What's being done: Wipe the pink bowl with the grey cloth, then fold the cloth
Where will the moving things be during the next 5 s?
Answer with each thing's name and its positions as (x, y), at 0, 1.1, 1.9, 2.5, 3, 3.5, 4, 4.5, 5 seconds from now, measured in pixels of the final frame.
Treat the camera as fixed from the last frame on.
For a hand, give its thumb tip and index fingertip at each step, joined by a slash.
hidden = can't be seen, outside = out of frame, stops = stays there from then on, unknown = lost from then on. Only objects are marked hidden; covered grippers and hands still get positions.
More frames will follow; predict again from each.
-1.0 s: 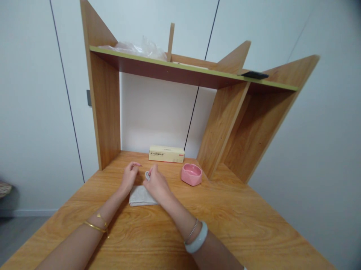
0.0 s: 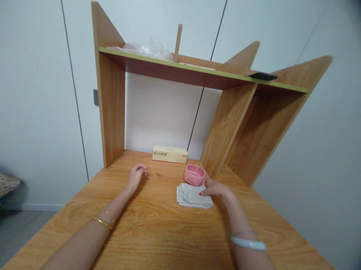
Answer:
pink bowl: (195, 175) (195, 175) (195, 175) (195, 175) (195, 175) (195, 175) (195, 175) (193, 175) (177, 174)
left hand: (143, 171)/(146, 170) (149, 173)/(151, 174) (162, 187)/(164, 183) stops

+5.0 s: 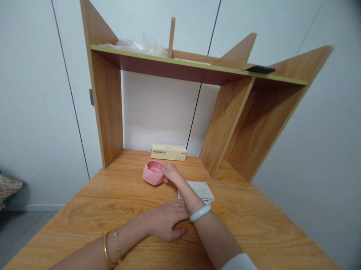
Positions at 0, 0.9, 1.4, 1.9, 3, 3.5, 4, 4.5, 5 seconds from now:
grey cloth: (199, 192) (194, 191) (161, 191) (132, 196) stops
pink bowl: (177, 171) (141, 171) stops
left hand: (185, 233)/(199, 223) (191, 249)/(211, 229) (190, 247)/(206, 241) (189, 233)/(200, 229) (191, 231)/(201, 223) stops

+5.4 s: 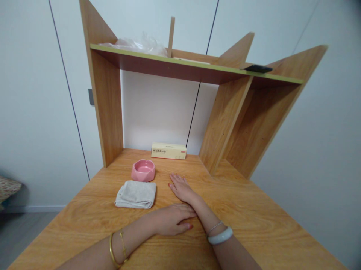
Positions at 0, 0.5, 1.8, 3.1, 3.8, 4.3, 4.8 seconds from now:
grey cloth: (136, 194) (136, 194) (136, 194) (135, 195) (180, 179) (181, 178) (183, 175)
pink bowl: (143, 171) (143, 171) (143, 171) (143, 171) (144, 171) (143, 172) (152, 175)
left hand: (192, 229)/(204, 221) (192, 229)/(203, 220) (192, 229)/(204, 220) (161, 175)/(166, 169) (138, 163)/(136, 166) (139, 168)/(139, 169) unknown

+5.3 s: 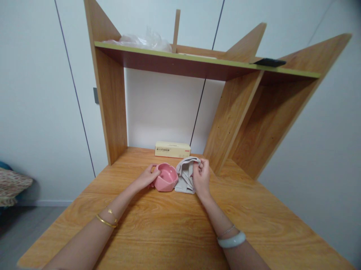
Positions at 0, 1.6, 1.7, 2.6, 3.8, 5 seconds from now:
grey cloth: (187, 175) (183, 177) (183, 177) (184, 183) (182, 184) (185, 188)
pink bowl: (165, 177) (175, 170) (176, 169) (175, 175) (177, 167) (178, 175)
left hand: (161, 172)/(160, 169) (174, 175)/(165, 159) (178, 181)/(167, 160) (176, 186)/(170, 166) (178, 183)/(165, 161) (179, 186)/(175, 167)
right hand: (195, 163)/(195, 163) (185, 172)/(189, 160) (184, 171)/(185, 161) (183, 173)/(191, 160) (185, 170)/(190, 160) (183, 172)/(189, 164)

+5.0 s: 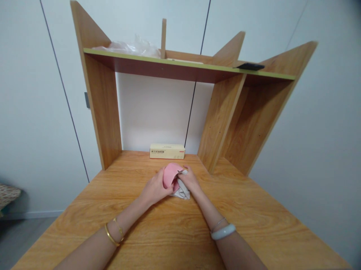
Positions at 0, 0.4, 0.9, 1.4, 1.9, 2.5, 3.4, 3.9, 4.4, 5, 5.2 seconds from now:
pink bowl: (172, 176) (170, 177) (170, 174) (168, 173) (170, 178) (170, 170) (168, 180) (169, 169) (169, 178) (171, 169) (170, 169)
left hand: (173, 187)/(169, 168) (168, 188)/(166, 168) (169, 180)/(159, 162) (170, 184)/(163, 169) (175, 188)/(165, 169) (169, 180)/(160, 162) (169, 185)/(164, 167) (169, 181)/(160, 163) (170, 186)/(165, 168) (171, 182)/(159, 162) (171, 183)/(162, 165)
right hand: (177, 173)/(184, 165) (179, 175)/(183, 157) (180, 174)/(182, 161) (178, 173)/(186, 160) (178, 172)/(187, 157) (181, 172)/(184, 159) (176, 175)/(181, 158) (179, 170)/(180, 161) (177, 175)/(182, 157) (180, 169)/(183, 160) (177, 171)/(178, 163)

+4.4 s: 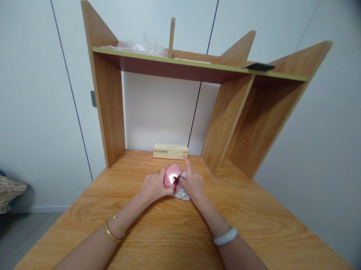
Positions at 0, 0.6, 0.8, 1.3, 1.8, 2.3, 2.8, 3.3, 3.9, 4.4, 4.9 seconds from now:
pink bowl: (173, 178) (175, 169) (174, 169) (172, 179) (171, 171) (173, 177) (169, 176) (157, 170) (166, 164) (186, 157) (196, 170)
left hand: (174, 186)/(169, 168) (174, 182)/(162, 162) (175, 183)/(166, 164) (174, 187)/(167, 170) (172, 179)/(160, 161) (173, 187)/(167, 166) (167, 181)/(166, 167) (153, 166)/(156, 173) (163, 166)/(161, 165) (170, 171)/(171, 167) (165, 175)/(167, 178)
right hand: (180, 175)/(186, 157) (184, 170)/(187, 160) (180, 172)/(181, 163) (181, 175)/(186, 159) (182, 173)/(184, 161) (181, 174)/(187, 160) (179, 173)/(183, 161) (180, 170)/(182, 166) (175, 165)/(176, 157) (196, 160)/(191, 158) (206, 169)/(202, 172)

